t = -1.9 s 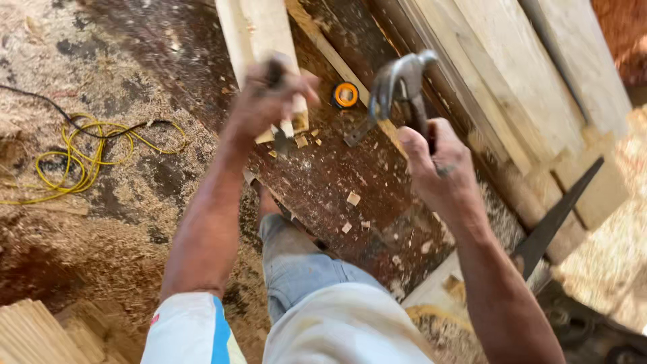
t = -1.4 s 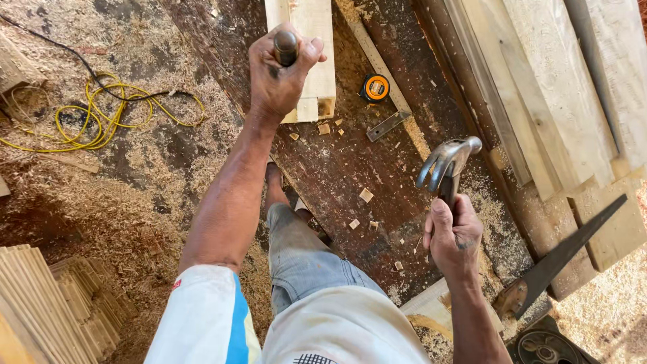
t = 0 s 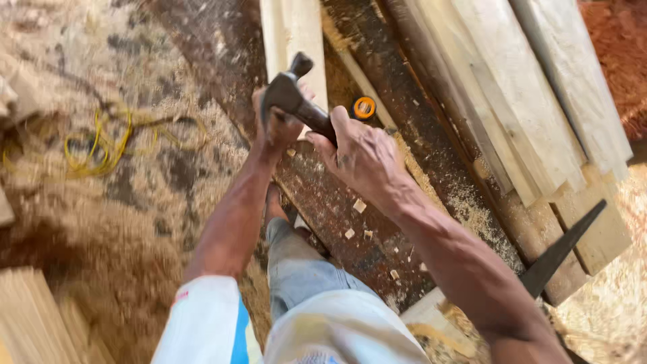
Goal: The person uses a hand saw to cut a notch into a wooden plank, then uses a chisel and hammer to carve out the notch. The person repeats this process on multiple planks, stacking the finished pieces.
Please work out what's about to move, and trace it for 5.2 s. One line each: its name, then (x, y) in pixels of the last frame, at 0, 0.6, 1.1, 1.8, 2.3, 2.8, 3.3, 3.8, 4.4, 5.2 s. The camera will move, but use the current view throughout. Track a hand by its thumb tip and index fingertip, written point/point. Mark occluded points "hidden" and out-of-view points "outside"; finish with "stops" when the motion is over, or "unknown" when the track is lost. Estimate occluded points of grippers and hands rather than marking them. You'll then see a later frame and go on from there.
claw hammer: (311, 114) (365, 3) (309, 50) (310, 40) (373, 57) (392, 149) (327, 114) (321, 39) (333, 25) (415, 249)
wood chisel: (283, 117) (293, 64) (298, 80) (287, 69) (283, 77) (286, 93) (290, 80) (294, 68) (297, 62) (273, 157)
pale notched wooden plank: (293, 40) (293, 40) (293, 40) (293, 40) (293, 40) (293, 40) (293, 40) (293, 40) (293, 40) (297, 20)
left hand: (307, 88)/(308, 92) (311, 64)/(307, 65) (314, 71)/(307, 70) (309, 58)/(307, 52) (299, 80)/(291, 86) (304, 78)/(297, 92) (310, 85)/(310, 84) (311, 68)/(309, 73) (314, 61)/(308, 59) (321, 129)/(301, 140)
right hand: (319, 139)/(341, 135) (323, 17)/(331, 30) (318, 42)/(333, 53) (316, 58)/(327, 65) (352, 81)/(358, 98) (376, 172)/(388, 179) (332, 136)/(346, 131) (316, 72)/(334, 82) (322, 61)/(343, 68) (407, 254)/(411, 263)

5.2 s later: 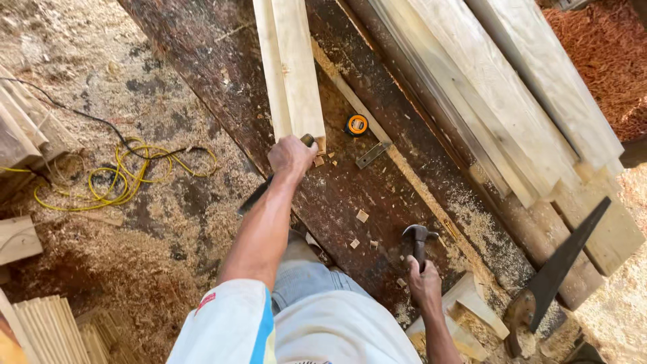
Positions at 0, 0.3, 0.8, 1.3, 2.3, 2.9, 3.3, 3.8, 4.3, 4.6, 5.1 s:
claw hammer: (420, 253) (420, 262) hidden hidden (395, 224) (395, 224) (406, 243) (379, 192) (327, 165) (308, 159) (252, 152)
wood chisel: (275, 177) (211, 243) (159, 255) (101, 191) outside (221, 112) (229, 119) (236, 122) (240, 126) (244, 127) (249, 158)
pale notched wooden plank: (286, 56) (252, 67) (238, 102) (256, 105) outside (234, 97) stops
left hand: (316, 147)/(299, 159) (265, 197)/(244, 207) (175, 251)/(165, 245) (111, 196)/(102, 176) outside (235, 96)/(232, 99) (250, 109)/(248, 116) (257, 106)/(252, 110) (262, 111)/(255, 116) (264, 108)/(258, 111) (266, 136)/(266, 119)
right hand: (411, 259)/(417, 268) (422, 265)/(433, 266) (355, 104)/(356, 107) outside (331, 141)/(335, 159) (392, 230)/(417, 225) (405, 256)/(418, 258) (391, 214)/(393, 214) (345, 195)/(353, 193) (330, 187)/(344, 175) (278, 166)/(301, 155)

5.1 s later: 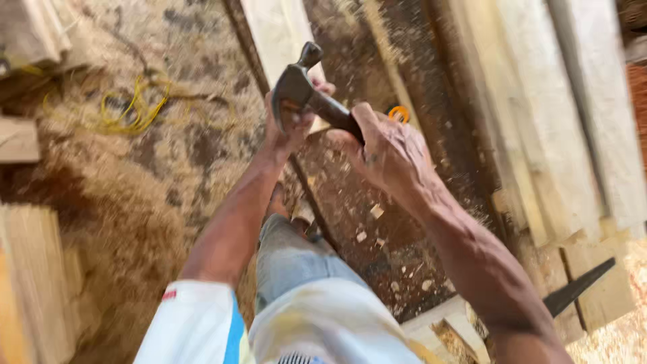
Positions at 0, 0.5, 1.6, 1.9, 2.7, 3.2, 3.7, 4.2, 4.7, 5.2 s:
claw hammer: (328, 108) (305, 17) outside (273, 51) (287, 13) (298, 41) (304, 51) (410, 109) (400, 153) (380, 145)
wood chisel: (293, 117) (280, 65) (287, 67) (280, 96) (286, 76) (292, 82) (291, 87) (271, 82) (286, 91) (287, 93)
left hand: (320, 99)/(323, 81) (295, 57)/(295, 52) (297, 45)/(302, 51) (298, 75)/(299, 73) (303, 66)/(302, 64) (308, 75)/(305, 73) (322, 65)/(318, 67) (298, 76)/(285, 88) (311, 83)/(299, 93) (311, 83)/(302, 93)
right hand: (333, 134)/(358, 130) (317, 62)/(330, 66) (299, 31)/(324, 45) (294, 82)/(320, 86) (304, 60)/(323, 73) (319, 72)/(340, 83) (320, 76)/(333, 95) (399, 140)/(396, 144) (392, 177)/(388, 183) (375, 171)/(374, 177)

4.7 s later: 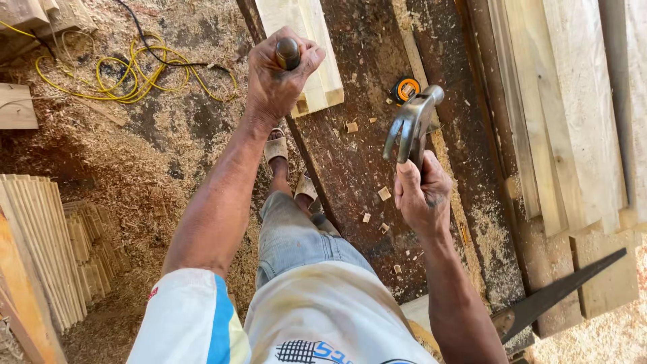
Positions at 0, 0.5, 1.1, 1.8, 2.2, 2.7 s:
claw hammer: (418, 144) (401, 137) (325, 54) outside (309, 9) (344, 19)
wood chisel: (288, 63) (289, 65) (287, 56) (286, 52) (286, 48) (295, 56)
left hand: (317, 54)/(303, 65) (317, 54)/(306, 65) (311, 48)/(309, 44) (307, 36)/(300, 29) (311, 33)/(308, 34) (310, 32)/(313, 44)
right hand: (404, 165)/(398, 171) (386, 159)/(384, 165) (325, 85)/(345, 93) (319, 9)/(336, 26) (312, 37)/(340, 39) (334, 46)/(353, 53)

